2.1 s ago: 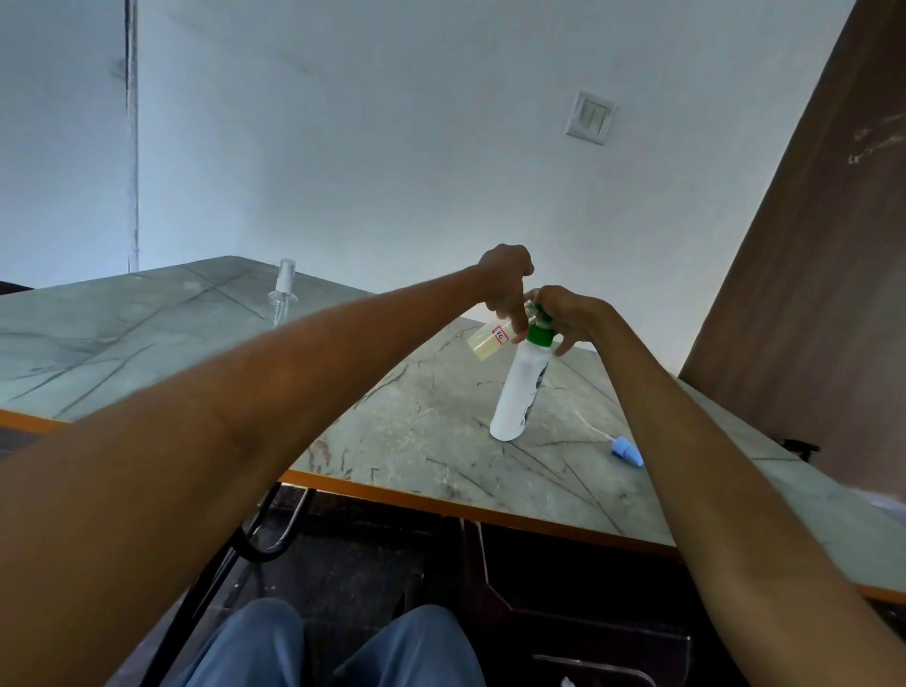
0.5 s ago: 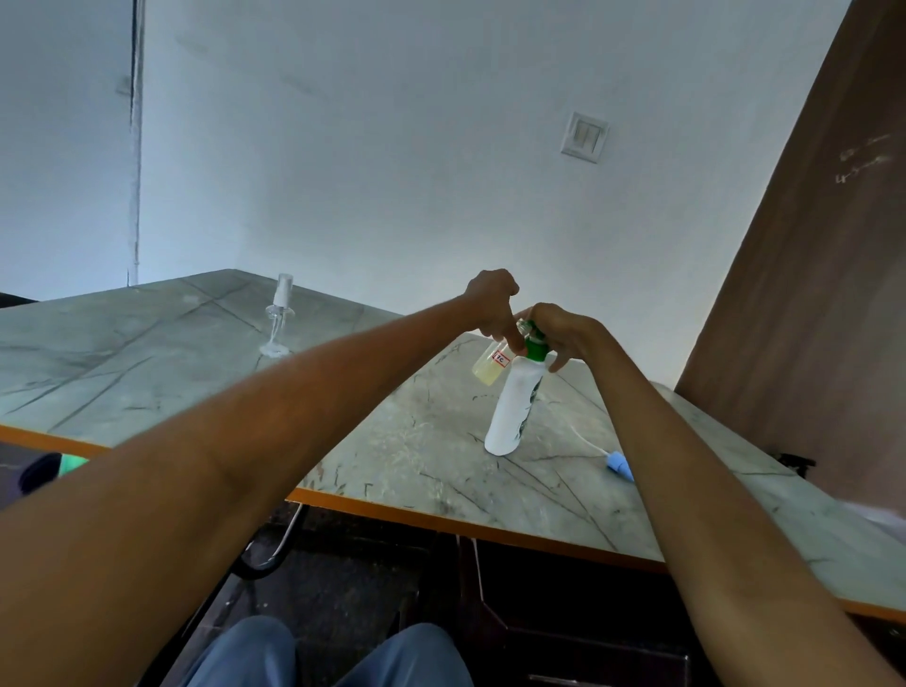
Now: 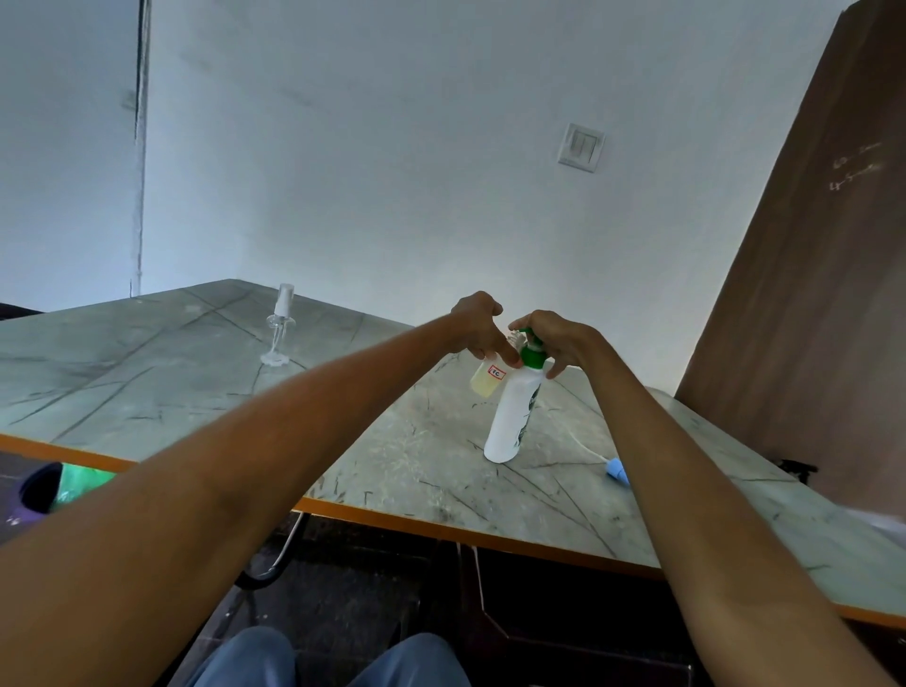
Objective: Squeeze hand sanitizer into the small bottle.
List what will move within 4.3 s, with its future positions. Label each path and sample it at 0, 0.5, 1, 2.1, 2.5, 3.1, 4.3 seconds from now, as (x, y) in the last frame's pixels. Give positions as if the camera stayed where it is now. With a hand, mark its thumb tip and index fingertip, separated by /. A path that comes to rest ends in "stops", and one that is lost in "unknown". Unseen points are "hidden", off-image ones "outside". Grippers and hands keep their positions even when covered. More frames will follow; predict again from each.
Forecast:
left hand: (522, 360)/(496, 313) (530, 354)/(502, 297) (529, 355)/(508, 296) stops

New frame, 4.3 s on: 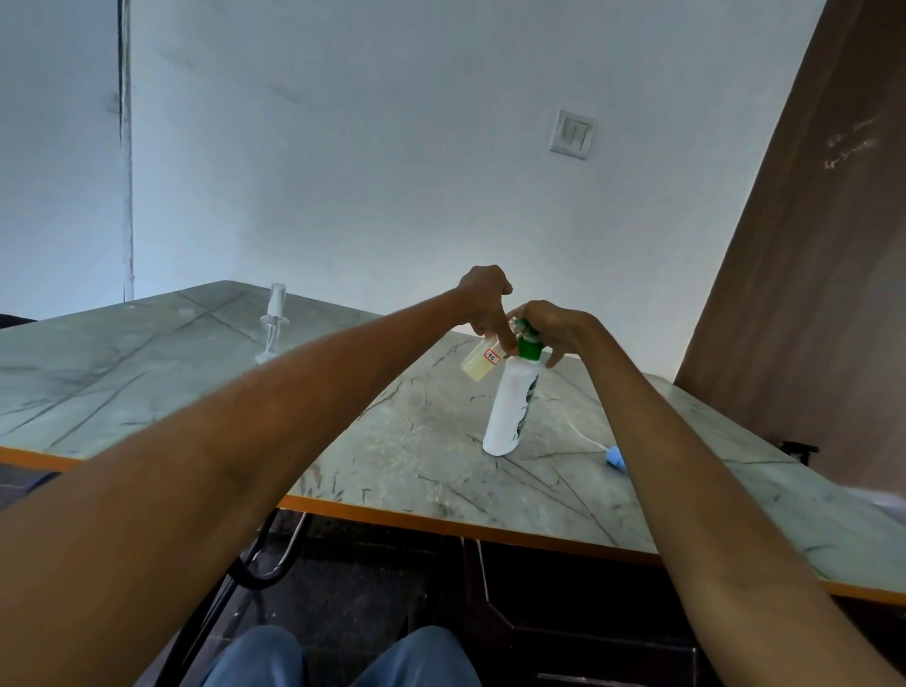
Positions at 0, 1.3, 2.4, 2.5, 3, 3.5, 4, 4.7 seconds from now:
small bottle with red label and yellowish liquid: (484, 357) (485, 361) (484, 362) (483, 360) (471, 369) (456, 406) (450, 408) (466, 373)
left hand: (524, 349)/(506, 292) (524, 351)/(505, 295) (523, 351)/(506, 295) (524, 349)/(505, 292) (501, 361)/(487, 305) (457, 396)/(458, 354) (452, 422)/(452, 400) (479, 393)/(462, 386)

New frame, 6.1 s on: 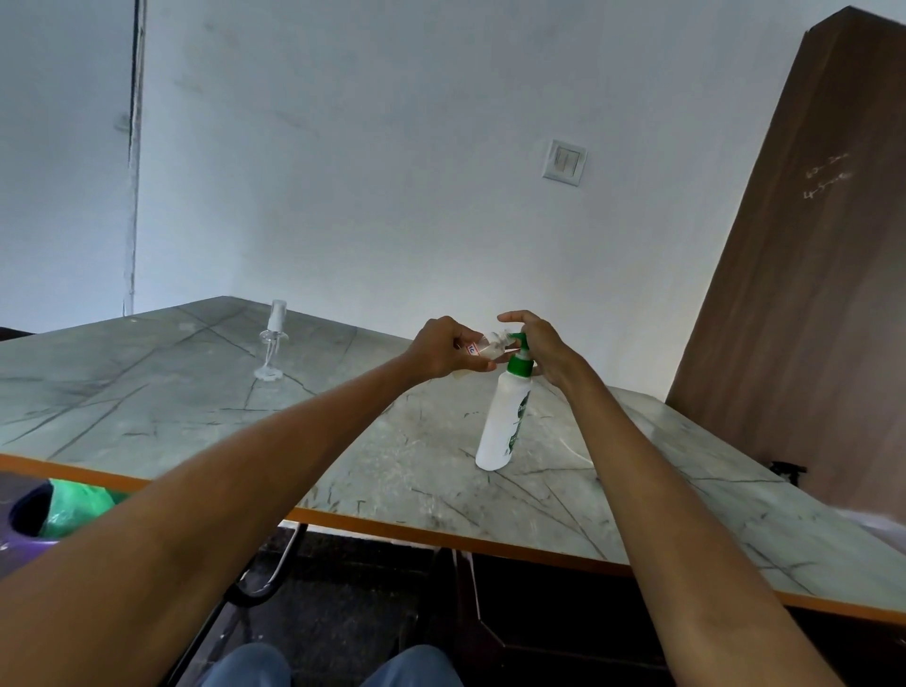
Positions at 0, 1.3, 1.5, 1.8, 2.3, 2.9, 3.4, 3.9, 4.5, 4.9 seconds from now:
left hand: (491, 364)/(486, 343) (491, 372)/(484, 357) stops

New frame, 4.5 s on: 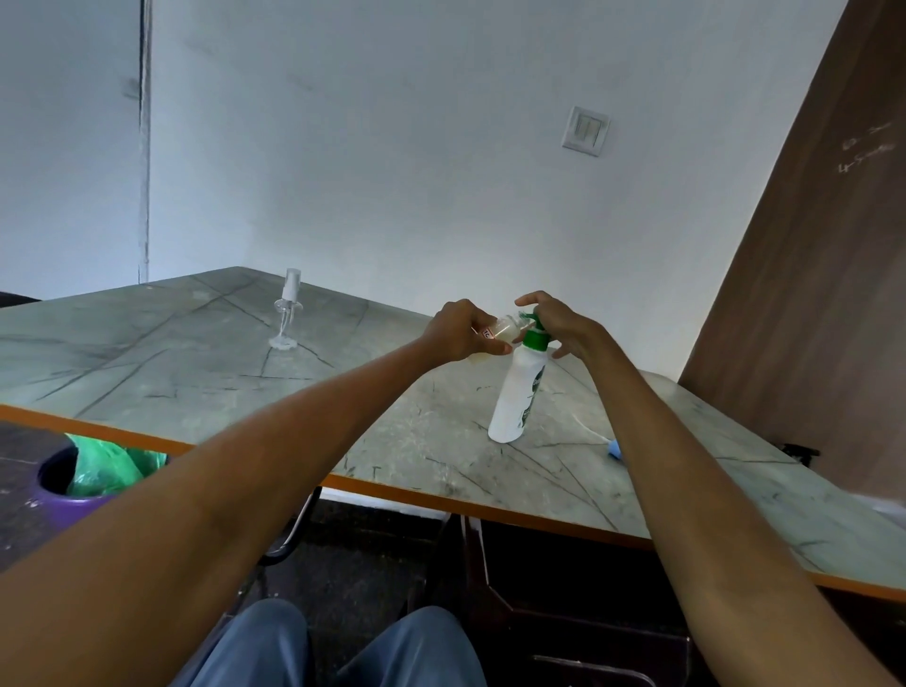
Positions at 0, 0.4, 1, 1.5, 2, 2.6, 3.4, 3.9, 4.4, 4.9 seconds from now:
small bottle with red label and yellowish liquid: (497, 334) (496, 335) (499, 334) (474, 334) (486, 337) (501, 333) (496, 336) stops
left hand: (511, 349)/(501, 339) (510, 348)/(502, 334) (514, 346)/(499, 342) (496, 347)/(473, 340) (513, 353)/(476, 334) (532, 349)/(489, 329) (527, 346)/(488, 328) (531, 348)/(495, 331) stops
right hand: (542, 319)/(516, 311) (537, 313)/(516, 310) (534, 308)/(527, 312) (530, 304)/(527, 310) (550, 316)/(537, 314) (556, 305)/(546, 304) (546, 315)/(534, 307) stops

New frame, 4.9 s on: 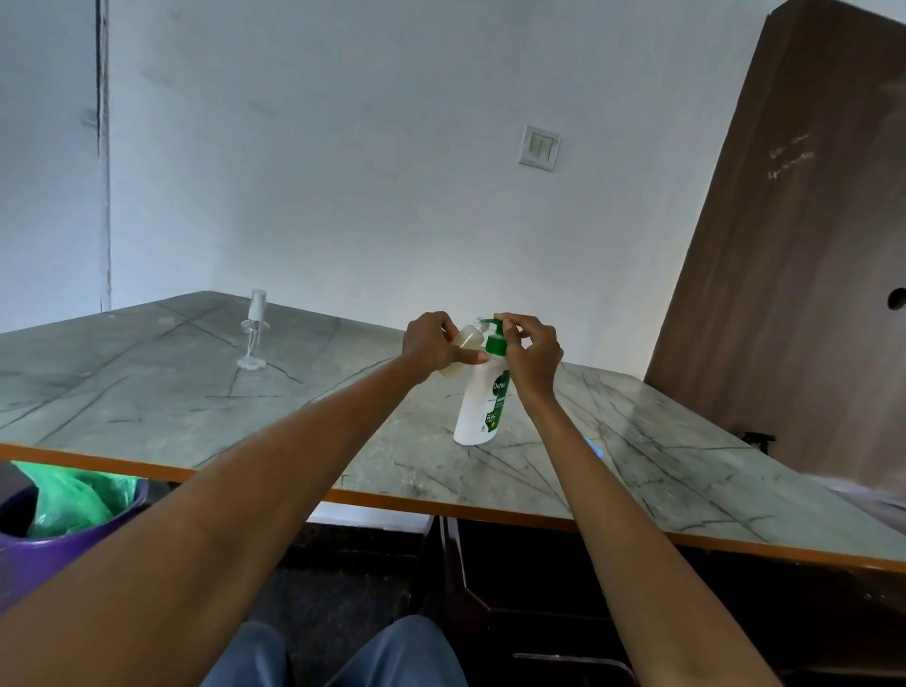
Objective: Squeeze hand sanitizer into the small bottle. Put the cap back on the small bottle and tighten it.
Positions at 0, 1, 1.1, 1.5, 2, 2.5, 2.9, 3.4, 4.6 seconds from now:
small bottle with red label and yellowish liquid: (462, 347) (461, 344) (462, 341) (444, 339) (448, 344) (446, 361) (450, 376) (427, 372) (318, 374)
blue spray cap with dip tube: (596, 449) (596, 449) (596, 449) (596, 449) (596, 449) (596, 449) (600, 458) (574, 283) (345, 281)
left hand: (490, 353)/(457, 339) (490, 350)/(456, 339) (487, 349)/(454, 336) (460, 341)/(444, 344) (469, 346)/(442, 345) (466, 364)/(439, 360) (474, 378)/(444, 372) (447, 372)/(421, 368) (339, 379)/(310, 370)
right hand: (509, 323)/(497, 315) (508, 315)/(505, 318) (510, 309)/(516, 310) (504, 295)/(511, 283) (523, 289)/(511, 294) (570, 413)/(575, 414) (587, 446)/(594, 438) (553, 283)/(570, 272) (360, 300)/(351, 289)

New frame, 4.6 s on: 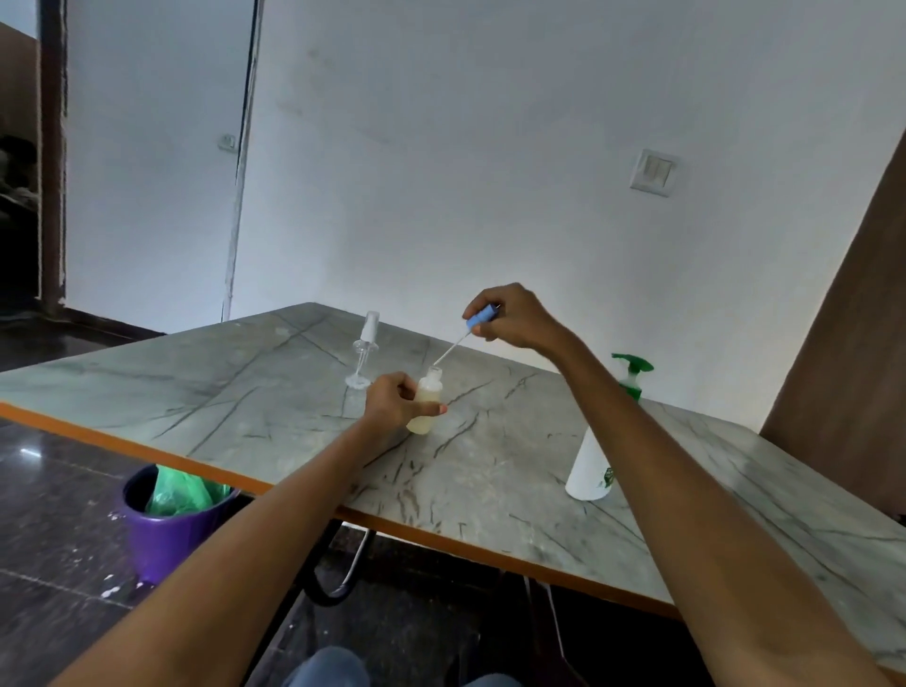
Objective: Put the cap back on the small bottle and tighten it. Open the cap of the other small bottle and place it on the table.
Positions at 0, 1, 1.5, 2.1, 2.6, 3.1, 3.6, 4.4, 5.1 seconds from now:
small bottle with red label and yellowish liquid: (426, 402) (424, 407) (425, 406) (424, 404) (423, 406) (426, 403) (434, 388) (428, 383) (425, 396)
blue spray cap with dip tube: (481, 317) (434, 363) (433, 367) (432, 366) (433, 365) (435, 364) (445, 350) stops
left hand: (446, 409)/(419, 398) (443, 412)/(418, 396) (441, 411)/(417, 398) (441, 412)/(416, 397) (440, 414)/(416, 399) (443, 412)/(419, 395) (437, 391)/(423, 376) (418, 384)/(395, 373) (374, 364)/(352, 350)
right hand: (477, 331)/(468, 319) (416, 371)/(432, 377) (431, 371)/(439, 333) (433, 370)/(449, 329) (426, 375)/(446, 346) (428, 370)/(449, 345) (439, 353)/(460, 333) (430, 334)/(450, 306) (359, 329)/(363, 292)

